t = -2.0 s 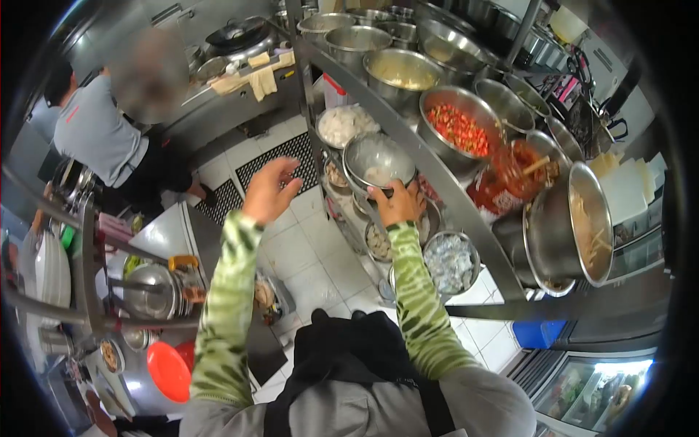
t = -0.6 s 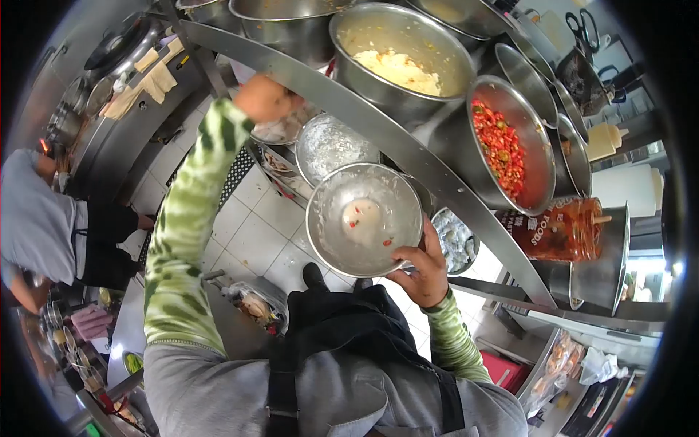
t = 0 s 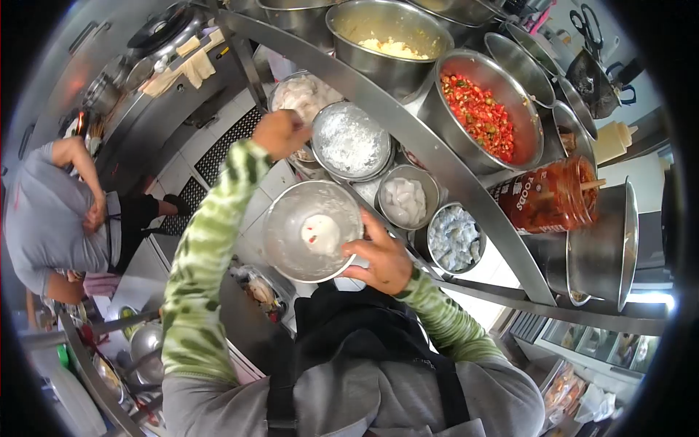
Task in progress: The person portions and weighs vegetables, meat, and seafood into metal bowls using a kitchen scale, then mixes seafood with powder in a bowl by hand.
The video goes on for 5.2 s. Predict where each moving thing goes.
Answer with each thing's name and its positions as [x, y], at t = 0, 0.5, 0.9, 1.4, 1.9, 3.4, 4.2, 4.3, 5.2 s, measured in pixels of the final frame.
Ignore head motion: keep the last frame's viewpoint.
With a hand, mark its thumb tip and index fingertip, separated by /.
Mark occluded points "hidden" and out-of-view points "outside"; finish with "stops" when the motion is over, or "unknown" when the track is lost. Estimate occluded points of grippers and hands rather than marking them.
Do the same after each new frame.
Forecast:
steel mixing bowl: [313, 231] [384, 220] [346, 207] [242, 245] [192, 271] [275, 236] [282, 172] [279, 171] [280, 165]
steel bowl of white powder: [351, 140] [305, 98] [350, 140] stops
bunch of pale raw fish slices: hidden hidden hidden hidden hidden [297, 100] [290, 95] [278, 82] [283, 168]
left hand: [307, 133]/[297, 132] [270, 94]/[264, 104] [331, 192]/[335, 186] [258, 251]/[255, 248] [223, 279]/[219, 278] [285, 115]/[290, 92] [293, 82]/[296, 75] [287, 73]/[291, 65] [308, 112]/[307, 93]
right hand: [346, 275]/[351, 253] [401, 272]/[416, 250] [375, 257]/[382, 240] [294, 265]/[285, 259] [236, 267]/[232, 265] [304, 264]/[307, 251] [293, 205]/[299, 192] [292, 203]/[298, 189] [292, 199]/[298, 187]

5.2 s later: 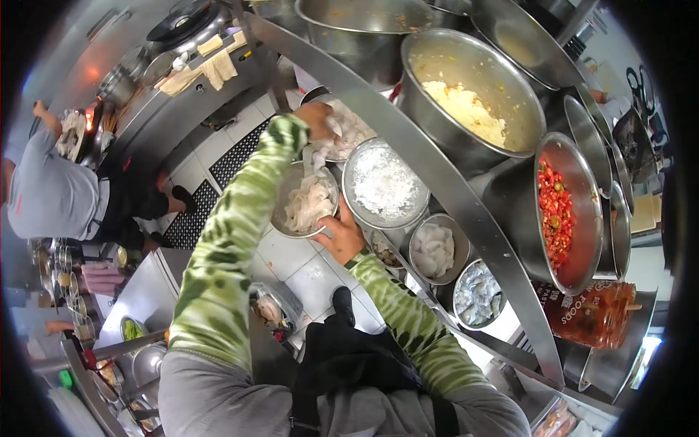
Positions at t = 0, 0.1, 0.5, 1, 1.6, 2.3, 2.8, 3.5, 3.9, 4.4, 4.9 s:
steel mixing bowl: [305, 200] [304, 203] [299, 202] [300, 200] [287, 226] outside outside stops
bunch of pale raw fish slices: [308, 203] [308, 206] [305, 205] [301, 204] [291, 230] outside outside outside stops
left hand: [339, 142]/[339, 117] [331, 150]/[339, 123] [314, 131]/[319, 120] [299, 169]/[297, 156] [283, 193]/[273, 188] outside outside outside outside outside outside
right hand: [315, 238]/[322, 226] [314, 240]/[323, 228] [313, 236]/[320, 224] [311, 235]/[317, 223] [308, 258]/[312, 247] outside outside outside outside outside outside

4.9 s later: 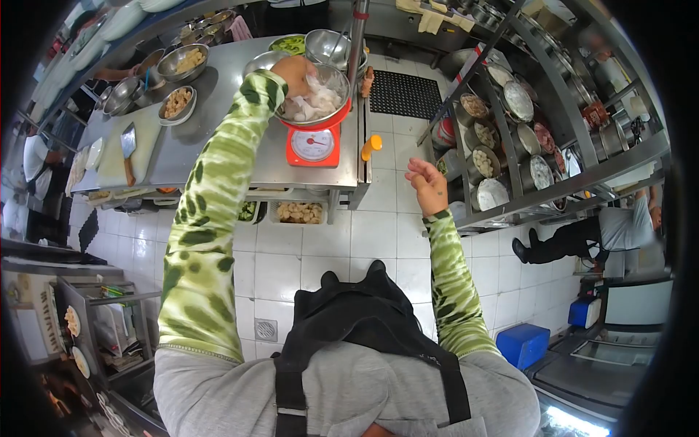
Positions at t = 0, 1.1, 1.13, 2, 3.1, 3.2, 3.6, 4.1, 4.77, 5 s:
left hand: [305, 93]/[311, 77] [310, 72]/[320, 66] [310, 73]/[321, 67] [304, 83]/[313, 76] [314, 71]/[321, 65] [310, 73]/[317, 68] [308, 81]/[315, 74] [434, 53]/[440, 51] [507, 61]/[510, 60] [502, 78]/[502, 77]
right hand: [411, 174]/[411, 161] [425, 192]/[423, 180] [426, 193]/[424, 181] [411, 177]/[409, 165] [417, 146]/[414, 136] [419, 144]/[416, 134] [398, 128]/[391, 117] [466, 136]/[462, 127] [494, 143]/[491, 136] [489, 137]/[485, 132]

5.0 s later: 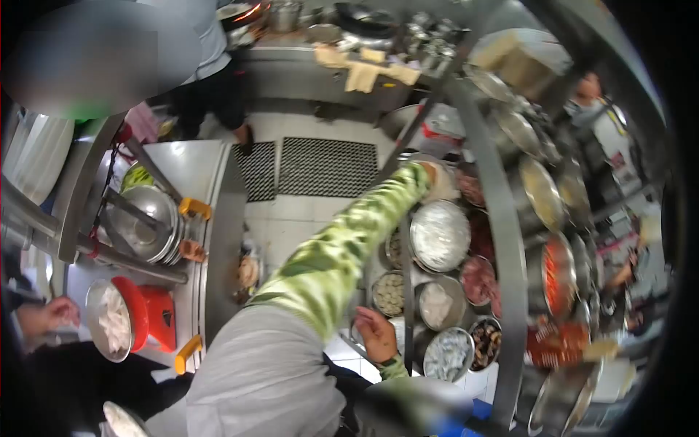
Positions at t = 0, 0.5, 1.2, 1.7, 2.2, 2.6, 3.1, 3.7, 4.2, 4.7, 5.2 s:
steel mixing bowl: [109, 319] [109, 319] [109, 319] [109, 319] [109, 319] [109, 319] [109, 319] [109, 319] [109, 319] [109, 319] [86, 296]
bunch of pale raw fish slices: [114, 320] [114, 320] [114, 320] [114, 320] [114, 320] [114, 320] [114, 320] [114, 320] [114, 320] [114, 320] [92, 299]
pale raw fish strip: hidden hidden hidden [451, 172] [454, 163] [257, 339] [53, 374] hidden hidden hidden hidden
left hand: [426, 184]/[427, 180] [438, 186]/[435, 181] [435, 181]/[435, 174] [445, 167]/[449, 161] [452, 163]/[458, 158] [248, 338]/[255, 320] unknown
right hand: [359, 323]/[360, 310] [359, 315]/[360, 304] [359, 315]/[360, 305] [362, 312]/[362, 301] [369, 306]/[358, 299] [277, 294]/[240, 298] [66, 342]/[65, 346] [38, 313]/[34, 273] [38, 330]/[39, 315] [50, 348]/[53, 339] [103, 311]/[104, 304]

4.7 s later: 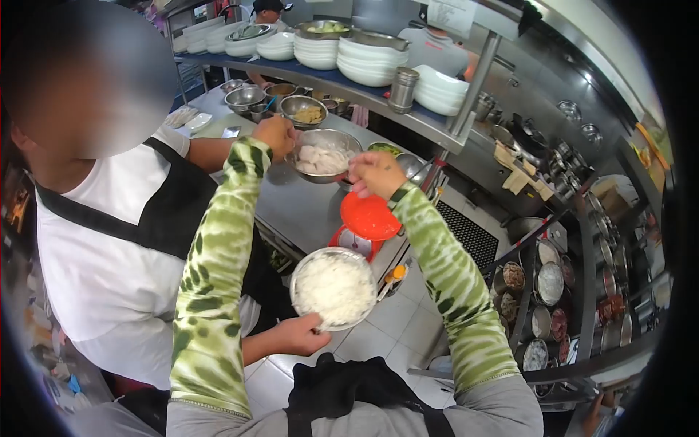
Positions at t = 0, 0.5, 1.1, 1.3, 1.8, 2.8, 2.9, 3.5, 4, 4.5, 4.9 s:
steel mixing bowl: [325, 155] [369, 180] [382, 209] [383, 202] [372, 206] [376, 207] [379, 207] [465, 316] [506, 380] [514, 404] [453, 407]
large translucent squeeze bottle: [627, 363] [627, 363] [627, 363] [627, 363] [627, 363] [627, 363] [627, 363] [627, 363] [627, 363] hidden [537, 421]
bunch of pale raw fish slices: [322, 160] [368, 186] [382, 214] [383, 208] [371, 211] [379, 212] [385, 211] [463, 319] [505, 383] [513, 406] [452, 409]
left hand: [289, 141]/[290, 141] [374, 117]/[384, 78] [421, 61]/[430, 28] [419, 65]/[420, 59] [372, 163]/[382, 145] [367, 211]/[377, 191] [375, 224]/[390, 197] [481, 318]/[489, 313] [492, 378]/[493, 377] [493, 404]/[485, 407] [428, 414]/[423, 416]
right hand: [353, 164]/[350, 165] [389, 196]/[392, 194] [406, 224]/[406, 216] [407, 220]/[408, 212] [393, 219]/[392, 211] [394, 218]/[394, 222] [392, 220]/[388, 222] [469, 336]/[465, 332] [541, 402]/[532, 410] unknown

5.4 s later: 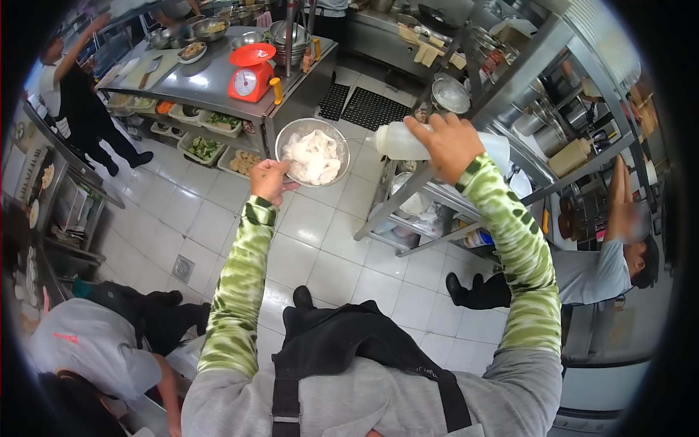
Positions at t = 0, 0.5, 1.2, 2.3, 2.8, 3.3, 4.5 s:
steel mixing bowl: [312, 153] [439, 171] [409, 223] [367, 231] [379, 236] [404, 242] [438, 245]
large translucent squeeze bottle: [439, 144] [503, 192] [563, 128] [555, 132] [555, 132] hidden hidden
bunch of pale raw fish slices: [312, 157] [442, 177] [411, 227] [372, 234] [383, 239] [405, 245] [438, 247]
left hand: [287, 165]/[286, 165] [409, 185]/[410, 182] [380, 241]/[376, 243] [368, 240]/[372, 214] [377, 252]/[381, 231] [414, 257]/[410, 235] [416, 202]/[415, 200]
right hand: [433, 153]/[409, 124] [513, 216]/[533, 175] [570, 138]/[589, 140] [385, 239]/[382, 243] [395, 244]/[392, 248] [416, 252]/[412, 254] [445, 260]/[444, 262]

